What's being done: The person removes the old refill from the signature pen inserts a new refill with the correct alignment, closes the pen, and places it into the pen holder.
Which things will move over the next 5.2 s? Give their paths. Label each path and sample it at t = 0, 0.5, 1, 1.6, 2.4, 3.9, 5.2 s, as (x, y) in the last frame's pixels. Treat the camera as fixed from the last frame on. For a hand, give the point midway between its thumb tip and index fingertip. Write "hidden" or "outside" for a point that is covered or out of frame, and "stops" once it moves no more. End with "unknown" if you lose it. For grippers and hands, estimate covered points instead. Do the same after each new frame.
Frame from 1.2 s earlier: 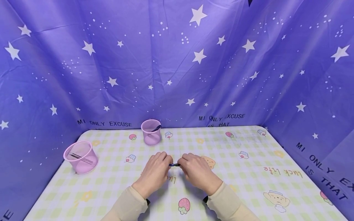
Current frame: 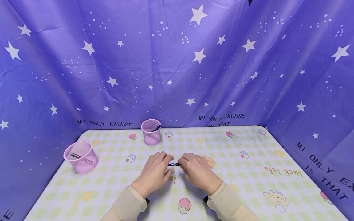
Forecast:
blue pen barrel: (170, 165) (170, 165) (170, 165) (169, 164) (166, 163) (160, 161) (155, 161)
left hand: (177, 165) (173, 166) (173, 166) (172, 166) (168, 165) (162, 163) (156, 162)

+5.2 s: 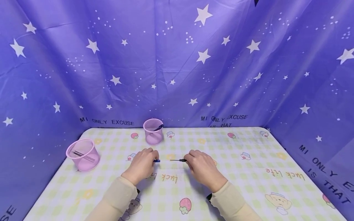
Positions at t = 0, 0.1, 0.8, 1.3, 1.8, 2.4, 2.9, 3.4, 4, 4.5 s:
blue pen barrel: (157, 161) (157, 163) (159, 165) (158, 167) (158, 167) (158, 167) (151, 168) stops
left hand: (158, 162) (159, 163) (159, 165) (158, 168) (159, 169) (159, 169) (163, 166) (167, 160) (176, 162) (177, 163)

